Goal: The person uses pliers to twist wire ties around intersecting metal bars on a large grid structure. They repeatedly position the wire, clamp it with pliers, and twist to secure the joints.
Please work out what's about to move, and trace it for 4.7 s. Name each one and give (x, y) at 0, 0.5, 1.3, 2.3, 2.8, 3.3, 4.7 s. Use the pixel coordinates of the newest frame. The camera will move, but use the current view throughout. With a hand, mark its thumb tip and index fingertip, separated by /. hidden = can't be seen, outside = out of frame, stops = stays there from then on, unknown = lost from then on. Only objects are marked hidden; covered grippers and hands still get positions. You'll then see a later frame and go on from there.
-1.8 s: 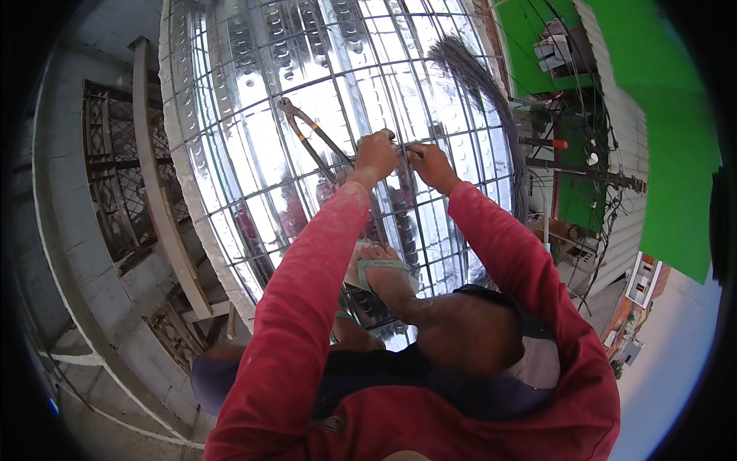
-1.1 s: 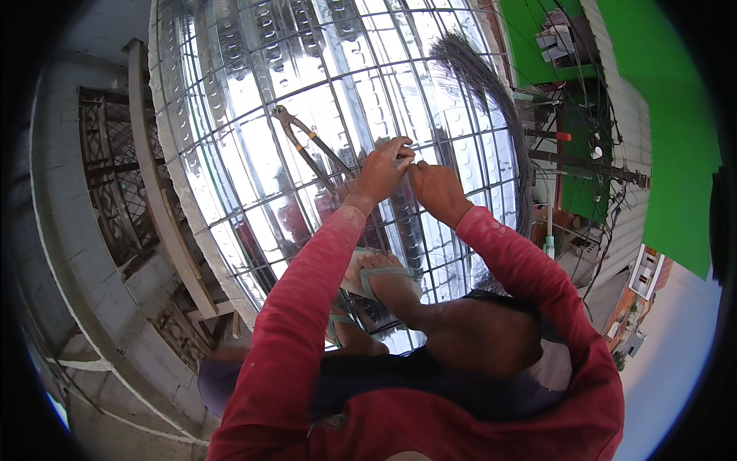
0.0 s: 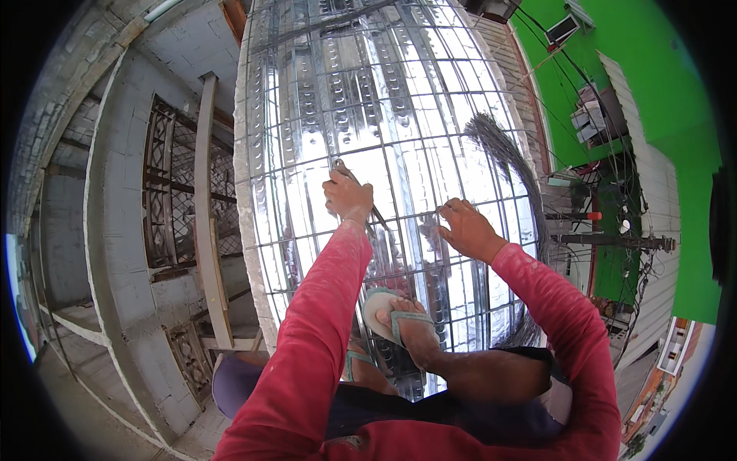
pliers with black and orange handles: (359, 194) (344, 200) (442, 227) (423, 241) (428, 236) (477, 192) (475, 210)
left hand: (364, 188)/(333, 170) (338, 178)/(327, 173) (381, 181)/(391, 181) (376, 186)/(387, 184) (376, 184)/(383, 183) (393, 197)/(390, 193) (429, 217)/(430, 205)
right hand: (435, 229)/(441, 215) (384, 238)/(390, 213) (445, 237)/(445, 224) (423, 252)/(420, 240) (424, 250)/(421, 237) (486, 211)/(484, 192) (481, 229)/(479, 214)

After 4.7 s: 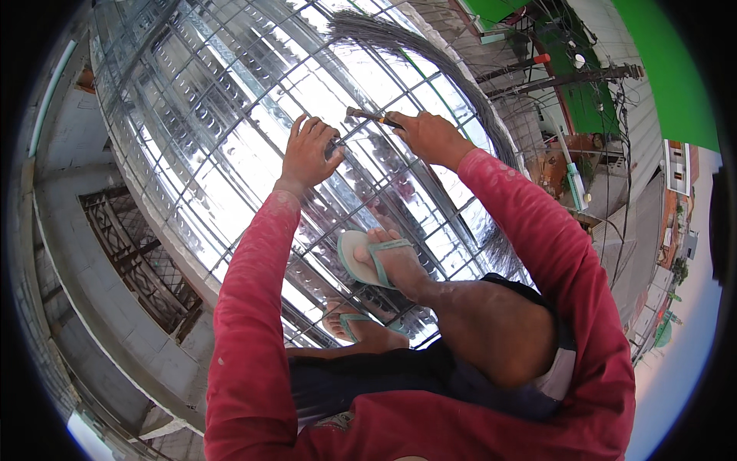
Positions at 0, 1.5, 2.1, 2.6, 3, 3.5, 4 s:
pliers with black and orange handles: (381, 119) (413, 181) (413, 214) (416, 227) (391, 200) (400, 208) (404, 177)
left hand: (340, 150)/(335, 137) (337, 136)/(350, 102) (307, 133)/(326, 96) (311, 133)/(324, 101) (328, 141)/(336, 102) (334, 136)/(348, 103) (324, 153)/(336, 139)
right hand: (401, 135)/(392, 119) (424, 187)/(414, 190) (417, 245)/(414, 219) (422, 256)/(418, 229) (408, 216)/(403, 201) (417, 225)/(412, 210) (421, 206)/(415, 185)

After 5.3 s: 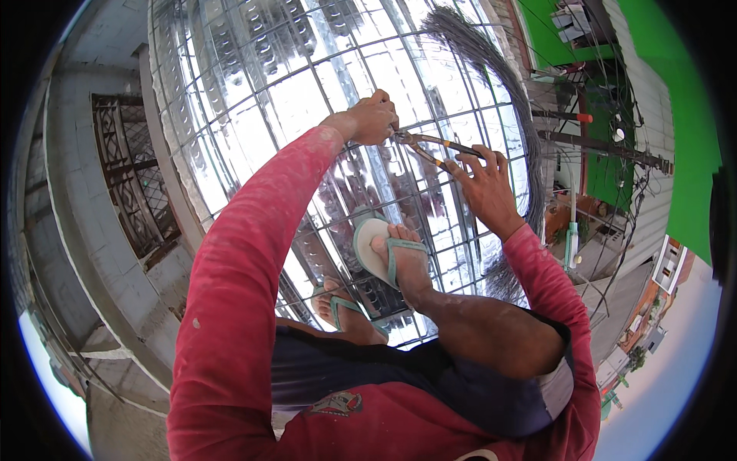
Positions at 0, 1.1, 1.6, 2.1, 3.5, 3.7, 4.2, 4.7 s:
pliers with black and orange handles: (442, 152) (454, 141) (457, 145) (458, 144) (457, 143) (458, 138) (460, 155) (448, 152)
left hand: (386, 133)/(391, 129) (429, 120)/(438, 128) (416, 115)/(432, 122) (416, 118)/(430, 132) (410, 111)/(426, 122) (416, 114)/(428, 124) (416, 126)/(438, 128) (413, 140)/(423, 133)
right hand: (467, 180)/(451, 161) (465, 159)/(471, 136) (463, 137)/(479, 151) (470, 130)/(483, 142) (471, 126)/(482, 160) (466, 142)/(484, 135) (474, 161)/(482, 159) (469, 182)/(473, 179)

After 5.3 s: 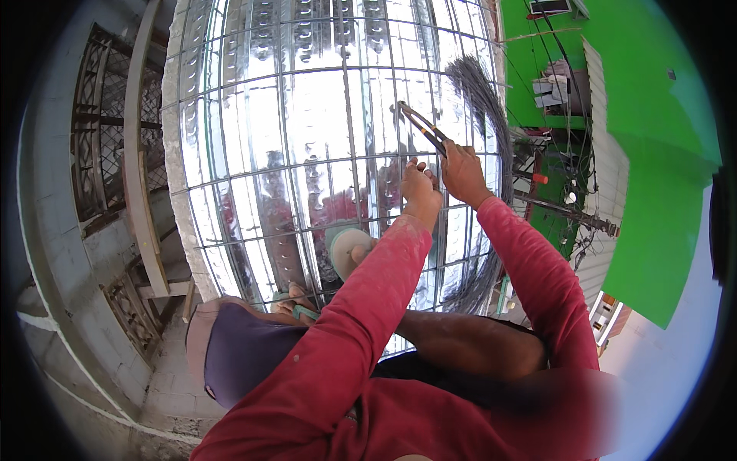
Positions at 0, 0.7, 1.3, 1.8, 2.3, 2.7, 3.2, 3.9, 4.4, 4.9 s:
pliers with black and orange handles: (428, 130) (414, 131) (414, 131) (414, 131) (414, 131) (417, 132) (431, 121) (443, 170) (440, 184) (442, 166)
left hand: (412, 162)/(417, 158) (407, 154)/(417, 159) (423, 161)/(424, 158) (411, 175)/(416, 170) (398, 149)/(392, 154) (397, 138)/(396, 138) (398, 158)/(396, 150) (410, 152)/(404, 150) (424, 124)/(425, 114) (294, 23)/(297, 14)
right hand: (443, 160)/(446, 146) (394, 156)/(394, 148) (381, 139)/(379, 134) (401, 149)/(405, 147) (405, 162)/(407, 159) (420, 154)/(425, 149) (441, 146)/(442, 144) (468, 192)/(461, 184) (451, 203)/(454, 197) (464, 180)/(462, 168)

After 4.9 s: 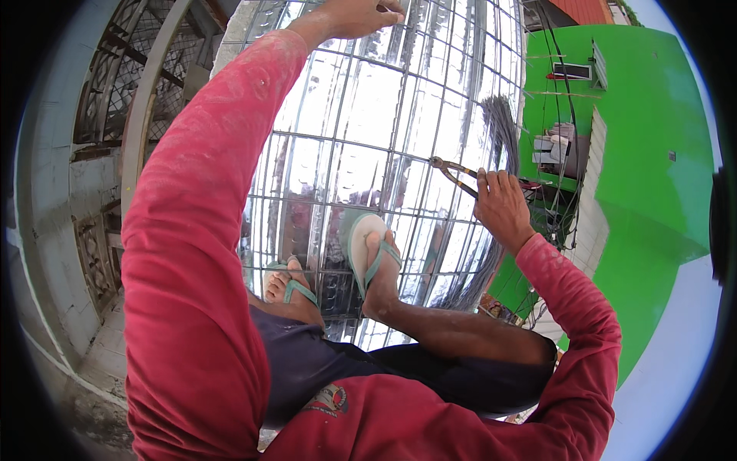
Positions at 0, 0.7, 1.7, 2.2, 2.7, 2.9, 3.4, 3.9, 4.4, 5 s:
pliers with black and orange handles: (463, 179) (463, 172) (461, 183) (458, 171) (463, 170) (462, 169) (460, 187) (458, 175) (430, 190) (393, 225)
left hand: (394, 16)/(392, 10) (237, 127)/(224, 107) (244, 139)/(234, 118) unknown
right hand: (482, 193)/(483, 183) (488, 189)/(481, 166) (469, 202)/(474, 198) (471, 185)/(481, 180) (489, 191)/(491, 167) (486, 185)/(488, 167) (467, 219)/(480, 204) (465, 194)/(476, 194) (454, 200)/(450, 213) (410, 239)/(393, 236)

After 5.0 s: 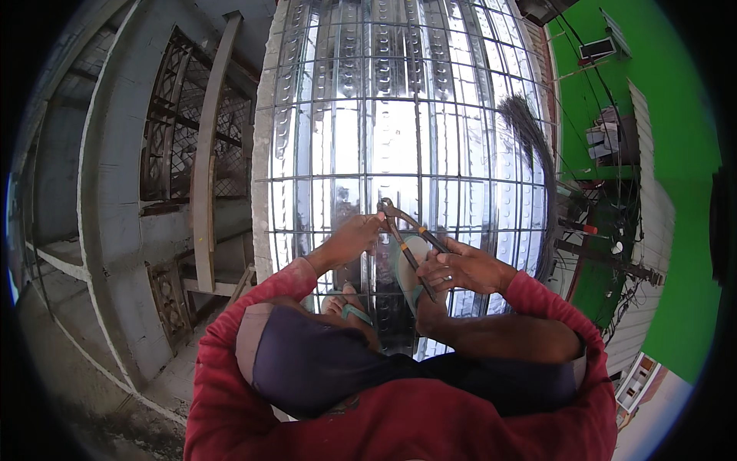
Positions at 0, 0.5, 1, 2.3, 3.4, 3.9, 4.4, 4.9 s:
pliers with black and orange handles: (413, 239) (413, 203) (419, 215) (448, 199) (448, 199) (448, 199) (428, 218) (463, 198)
thin piece of tie wire: (381, 220) (358, 213) (402, 216) (482, 182) hidden hidden hidden hidden
left hand: (379, 212)/(387, 232) (350, 213)/(361, 212) (396, 218)/(396, 220) (473, 199)/(475, 192) (516, 180)/(509, 181) (430, 212)/(444, 199) (390, 215)/(400, 212) (424, 206)/(441, 197)
right hand: (439, 252)/(428, 253) (432, 226)/(431, 210) (417, 217)/(410, 221) (488, 178)/(490, 175) (472, 201)/(467, 185) (489, 182)/(489, 175) (488, 186)/(490, 183) (446, 224)/(447, 196)

